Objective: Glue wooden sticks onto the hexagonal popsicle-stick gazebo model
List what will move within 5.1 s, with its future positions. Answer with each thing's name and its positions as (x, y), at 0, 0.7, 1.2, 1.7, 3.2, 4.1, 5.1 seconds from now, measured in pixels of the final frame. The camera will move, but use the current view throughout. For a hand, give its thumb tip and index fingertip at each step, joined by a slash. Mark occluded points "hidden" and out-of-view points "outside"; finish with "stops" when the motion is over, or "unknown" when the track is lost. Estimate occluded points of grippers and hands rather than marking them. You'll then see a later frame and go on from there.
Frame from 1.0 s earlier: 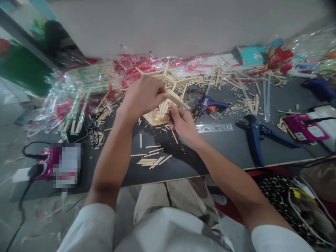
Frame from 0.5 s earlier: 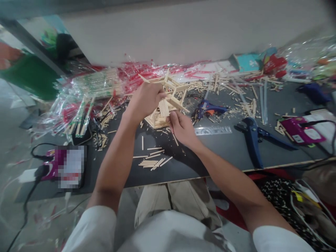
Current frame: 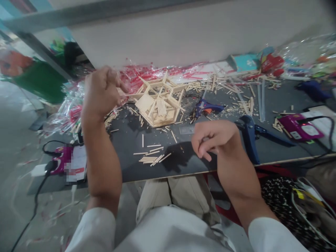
blue hot glue gun: (207, 106) (205, 106) (205, 101) (214, 65) (175, 77) (176, 75) (178, 67)
left hand: (116, 69)/(119, 87) (125, 113)/(129, 113) (133, 118)/(131, 112) (127, 111)/(131, 112) (133, 118)/(133, 112) stops
right hand: (203, 156)/(203, 159) (205, 111)/(207, 104) (208, 109)/(210, 101) (204, 85)/(210, 73) (184, 87)/(183, 82) (184, 85)/(182, 81) (185, 76)/(180, 71)

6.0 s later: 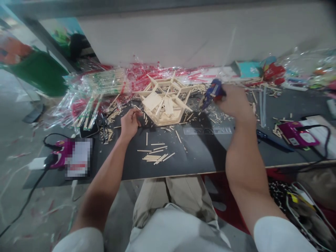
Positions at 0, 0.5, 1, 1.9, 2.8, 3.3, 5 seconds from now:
blue hot glue gun: (213, 92) (204, 104) (207, 106) stops
short wooden stick: (158, 144) (158, 144) (158, 144) (158, 128) (158, 128) (157, 126) (173, 107)
left hand: (135, 115)/(140, 112) (141, 115)/(143, 117) (142, 110)/(141, 123) (160, 131)/(154, 139) (166, 135)/(161, 134) (168, 93)/(164, 99) (173, 93)/(171, 97)
right hand: (217, 98)/(215, 97) (200, 110)/(204, 105) (171, 145)/(171, 145) (161, 130)/(159, 132) (160, 134)/(163, 139) (162, 132)/(164, 134) (174, 103)/(173, 119)

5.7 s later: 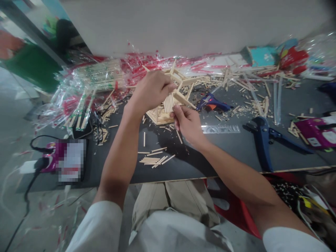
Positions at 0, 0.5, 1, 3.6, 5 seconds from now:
blue hot glue gun: (211, 102) (211, 102) (211, 102) (196, 56) (186, 65)
left hand: (172, 88)/(167, 97) (173, 93)/(171, 93) (169, 72)/(165, 83) (122, 79)/(119, 79) (134, 91)/(131, 84)
right hand: (171, 101)/(172, 118) (177, 101)/(172, 119) (177, 105)/(172, 120) (192, 73)/(193, 56) (200, 71)/(187, 66)

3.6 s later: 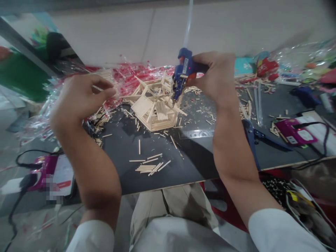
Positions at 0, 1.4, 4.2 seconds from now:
blue hot glue gun: (183, 70) (175, 76) hidden
left hand: (115, 92)/(112, 90) (127, 102)/(124, 95) (127, 101)/(125, 98)
right hand: (181, 83)/(181, 69) (188, 81)/(176, 77) unknown

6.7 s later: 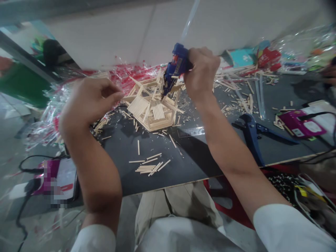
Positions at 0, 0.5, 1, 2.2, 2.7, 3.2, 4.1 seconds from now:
blue hot glue gun: (176, 67) (175, 67) (177, 66) (197, 104) stops
short wooden stick: (154, 156) (154, 156) (154, 156) (154, 156) (154, 156) (154, 150) (155, 135)
left hand: (123, 95)/(119, 97) (122, 96)/(120, 96) (118, 96)/(116, 95) (111, 100)/(111, 96) (119, 101)/(118, 98) (127, 101)/(126, 100) (150, 110)/(149, 111)
right hand: (184, 65)/(186, 70) (182, 62)/(188, 69) (187, 58)/(187, 68) (194, 104)/(199, 99) (154, 147)/(153, 152) unknown

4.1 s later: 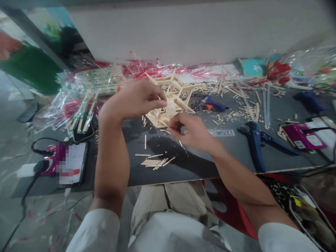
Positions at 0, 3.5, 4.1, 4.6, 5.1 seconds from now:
right hand: (169, 129)/(171, 130) (172, 121)/(178, 105) (180, 119)/(175, 108) (179, 117)/(174, 110) (178, 116)/(173, 106)

